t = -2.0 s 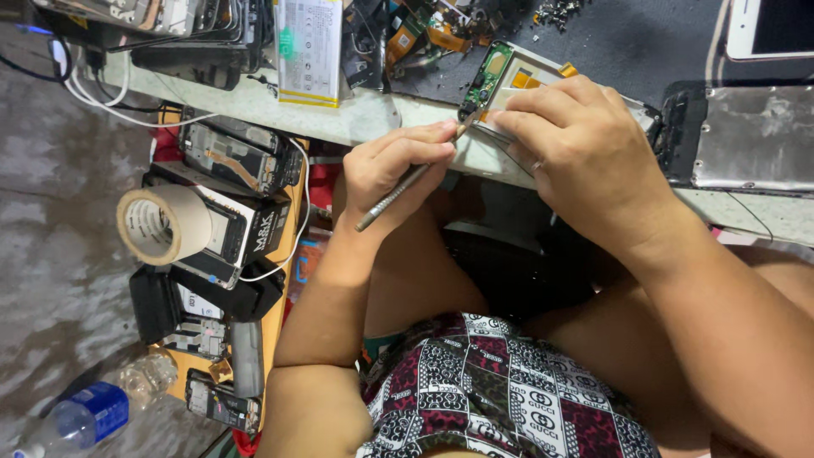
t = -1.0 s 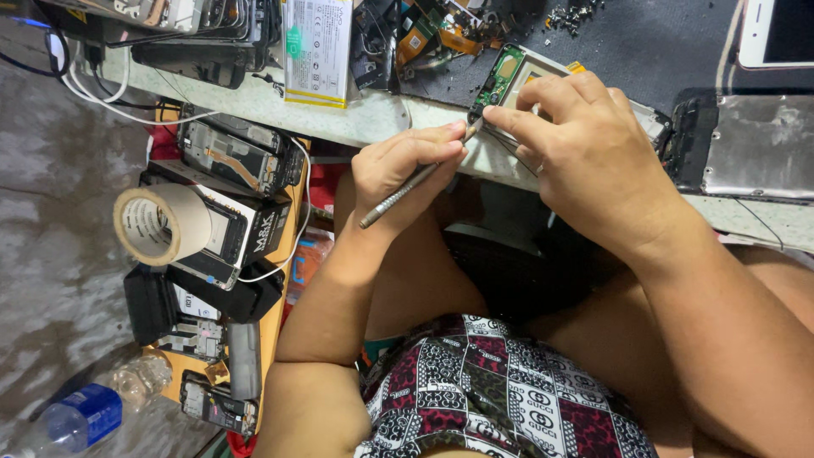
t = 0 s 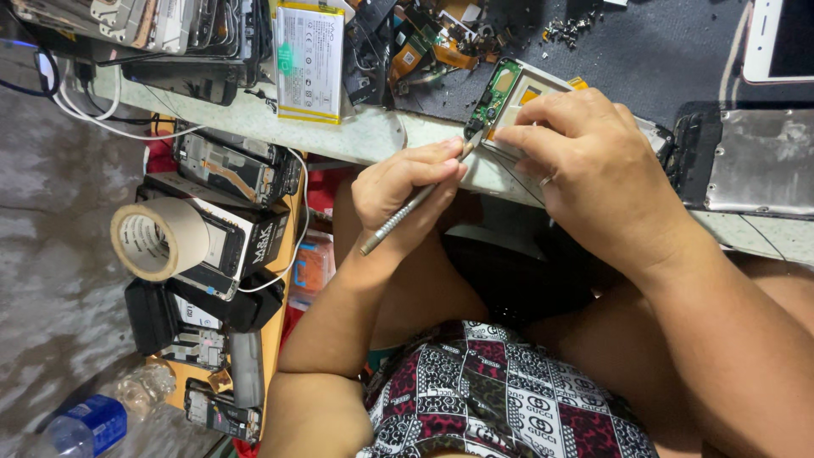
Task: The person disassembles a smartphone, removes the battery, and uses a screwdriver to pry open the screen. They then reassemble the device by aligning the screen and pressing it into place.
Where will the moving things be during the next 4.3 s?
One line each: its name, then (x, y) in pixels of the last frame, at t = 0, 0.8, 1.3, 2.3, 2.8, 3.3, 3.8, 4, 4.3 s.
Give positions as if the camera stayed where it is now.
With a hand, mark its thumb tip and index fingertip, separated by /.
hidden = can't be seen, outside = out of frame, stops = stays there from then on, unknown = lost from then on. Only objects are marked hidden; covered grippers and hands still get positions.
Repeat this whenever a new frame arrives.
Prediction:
silver metal precision knife: (413, 204) (403, 199) (401, 201) (399, 195) (399, 194) (412, 205) (410, 206) (401, 194) (389, 184)
left hand: (463, 165)/(449, 164) (454, 173)/(448, 167) (454, 172)/(448, 167) (453, 170)/(444, 164) (454, 169)/(444, 160) (458, 175)/(454, 175) (461, 180)/(452, 176) (452, 174)/(437, 161) (444, 162)/(423, 147)

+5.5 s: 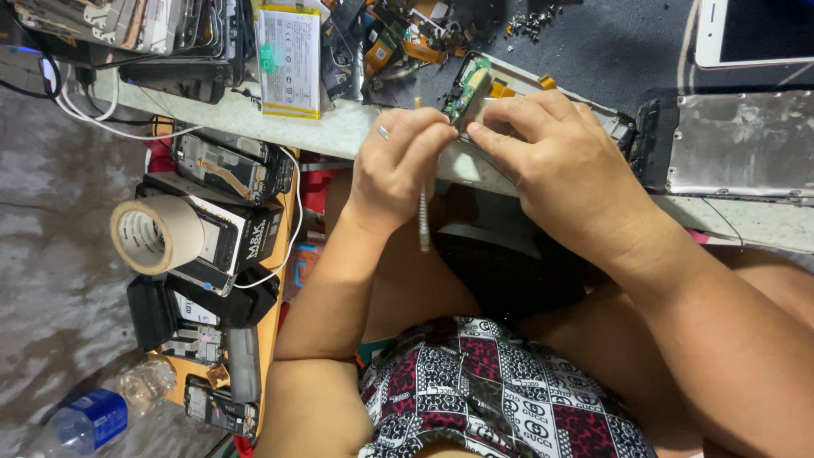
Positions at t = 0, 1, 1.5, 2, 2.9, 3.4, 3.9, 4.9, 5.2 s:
silver metal precision knife: (421, 178) (364, 159) (468, 122) (464, 114) (415, 121) hidden hidden (427, 164) (437, 150)
opened smartphone with black screen: (541, 117) (536, 113) (548, 136) (548, 136) (548, 136) (548, 136) (548, 136) (552, 120) (556, 118)
small green circuit board: (466, 94) (436, 82) outside (562, 4) outside hidden hidden hidden hidden
left hand: (441, 138)/(450, 124) (406, 90)/(401, 77) (501, 95)/(513, 75) (509, 80)/(515, 48) (443, 54)/(461, 33) unknown
right hand: (515, 162)/(475, 126) (487, 142)/(478, 117) (578, 15)/(562, 14) (576, 19)/(566, 34) (670, 50)/outside outside outside (518, 167)/(523, 95) (521, 152)/(525, 93)

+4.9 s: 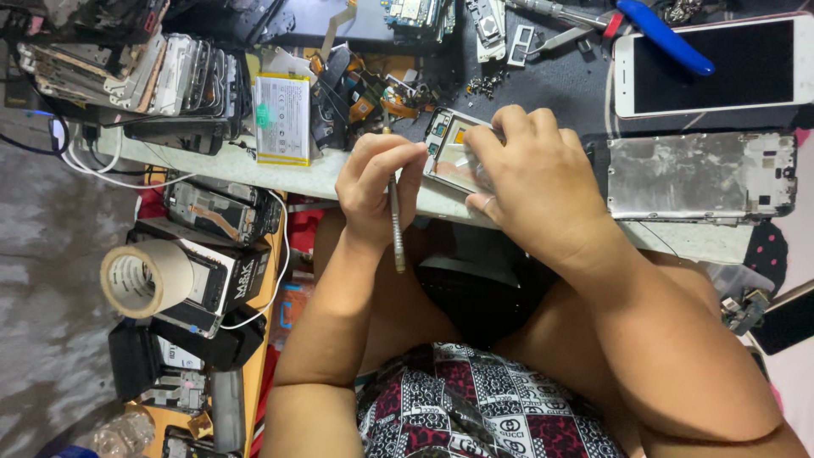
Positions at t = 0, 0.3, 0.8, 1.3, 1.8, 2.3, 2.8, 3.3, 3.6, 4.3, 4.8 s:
silver metal precision knife: (393, 201) (401, 189) (375, 192) (295, 187) (379, 140) (337, 141) (319, 142) (368, 123) (356, 128) (330, 114) (363, 126)
opened smartphone with black screen: (499, 163) (500, 161) (517, 108) (494, 128) (596, 53) (531, 95) (502, 130) (499, 130) (499, 124) (506, 120) (510, 121)
left hand: (424, 150)/(418, 144) (442, 169)/(432, 149) (387, 140)/(380, 109) (327, 152)/(331, 125) (422, 137)/(428, 119) (387, 124)/(399, 114) (377, 119)/(364, 99) (428, 96)/(408, 82) (422, 98)/(383, 71) (384, 96)/(345, 70) (419, 113)/(387, 79)
right hand: (473, 203)/(472, 143) (474, 190)/(473, 142) (510, 120)/(524, 87) (523, 126)/(509, 117) (635, 95)/(623, 65) (571, 109)/(552, 79) (476, 158)/(495, 87) (493, 162)/(487, 84) (502, 152)/(485, 86) (508, 141)/(484, 93) (508, 137)/(493, 95)

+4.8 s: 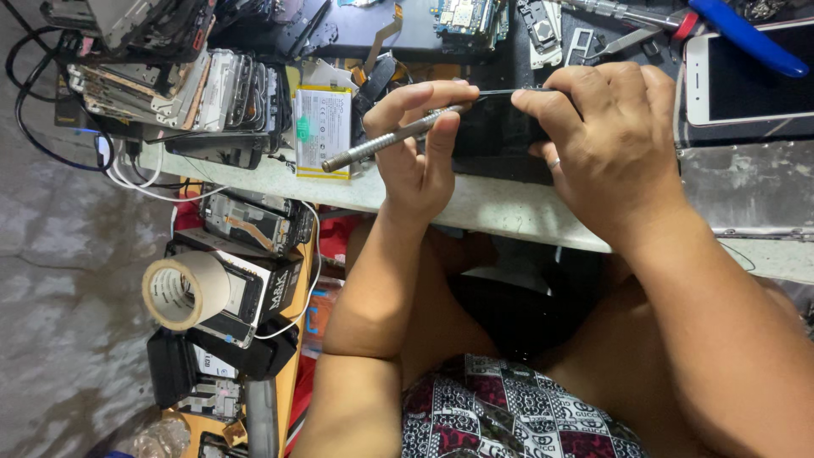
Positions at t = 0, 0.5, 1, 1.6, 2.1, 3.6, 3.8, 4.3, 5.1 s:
silver metal precision knife: (397, 135) (402, 136) (397, 125) (402, 114) (428, 187) (381, 171) (388, 179) (392, 182) (399, 186)
opened smartphone with black screen: (544, 129) (543, 131) (536, 134) (541, 136) (539, 134) (532, 142) (536, 136) (534, 138) (541, 138)
left hand: (452, 121)/(421, 89) (455, 120)/(427, 90) (464, 108)/(444, 105) (471, 112)/(447, 103) (484, 142)/(469, 140) (452, 144)/(424, 137) (448, 147)/(419, 142) (451, 147)/(426, 140) (456, 146)/(433, 146)
right hand: (541, 144)/(527, 102) (540, 149)/(526, 105) (542, 146)/(524, 100) (540, 146)/(522, 107) (544, 138)/(524, 111) (527, 139)/(518, 121) (527, 135)/(518, 118) (526, 139)/(518, 116) (525, 143)/(524, 114)

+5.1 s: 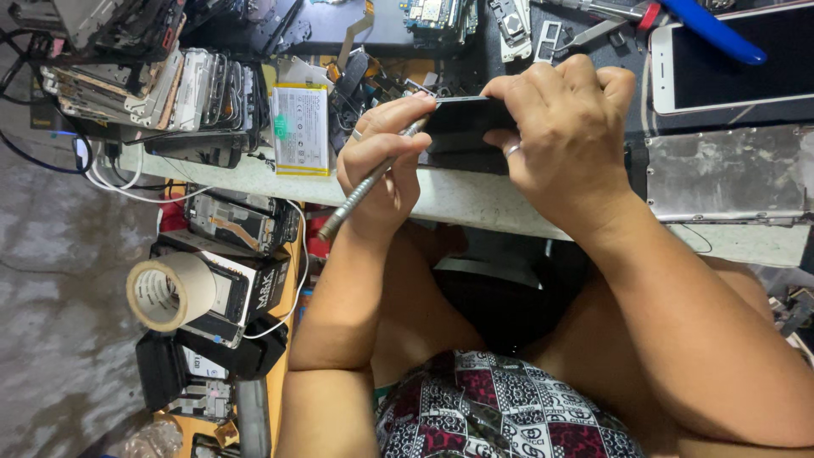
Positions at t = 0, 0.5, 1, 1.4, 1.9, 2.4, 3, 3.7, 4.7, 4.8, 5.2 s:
silver metal precision knife: (373, 178) (415, 208) (364, 118) (351, 84) (409, 209) (360, 100) (355, 48) (326, 139) (416, 15) (412, 14) (405, 50)
opened smartphone with black screen: (515, 126) (518, 129) (516, 126) (512, 128) (520, 129) (514, 130) (510, 125) (521, 102) (624, 14) (632, 8) outside
left hand: (428, 136)/(405, 137) (455, 146)/(433, 151) (431, 111)/(408, 100) (426, 97)/(403, 84) (446, 149)/(433, 150) (429, 105)/(404, 93) (432, 82)/(403, 67) (384, 108)/(357, 104) (495, 13)/(490, 5) (499, 13)/(493, 10) (498, 47)/(478, 28)
right hand: (500, 131)/(496, 102) (509, 130)/(501, 107) (508, 125)/(503, 106) (508, 127)/(501, 107) (509, 129)/(502, 108) (507, 129)/(500, 109) (513, 122)/(500, 106) (517, 110)/(516, 73) (662, 1)/outside outside outside

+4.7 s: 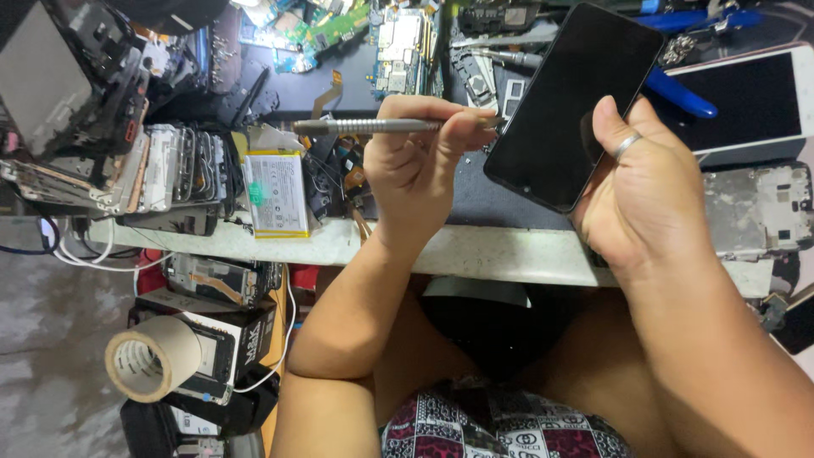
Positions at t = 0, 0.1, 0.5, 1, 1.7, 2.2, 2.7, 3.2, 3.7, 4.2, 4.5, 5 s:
silver metal precision knife: (388, 125) (384, 124) (380, 159) (401, 165) (403, 162) (430, 183) (424, 179) (420, 178) (405, 170) (409, 175) (414, 172) (420, 169)
opened smartphone with black screen: (574, 107) (580, 102) (608, 87) (611, 90) (609, 89) (615, 89) (612, 92) (588, 96) (560, 111) (551, 120) stops
left hand: (459, 122)/(454, 112) (463, 122)/(457, 115) (464, 153)/(445, 137) (485, 158)/(467, 140) (484, 153)/(464, 137) (501, 156)/(479, 142) (499, 153)/(479, 138) (491, 150)/(472, 136) (481, 144)/(461, 132) (483, 145)/(466, 133) (487, 142)/(470, 132) (489, 137)/(474, 128)
right hand: (605, 99)/(590, 59) (607, 98)/(595, 55) (629, 86)/(627, 41) (627, 90)/(628, 39) (625, 91)/(629, 37) (624, 91)/(639, 32) (611, 92)/(625, 41) (549, 119)/(613, 43) (527, 123)/(553, 77) (533, 121)/(545, 89) (531, 121)/(548, 92) (532, 122)/(552, 82)

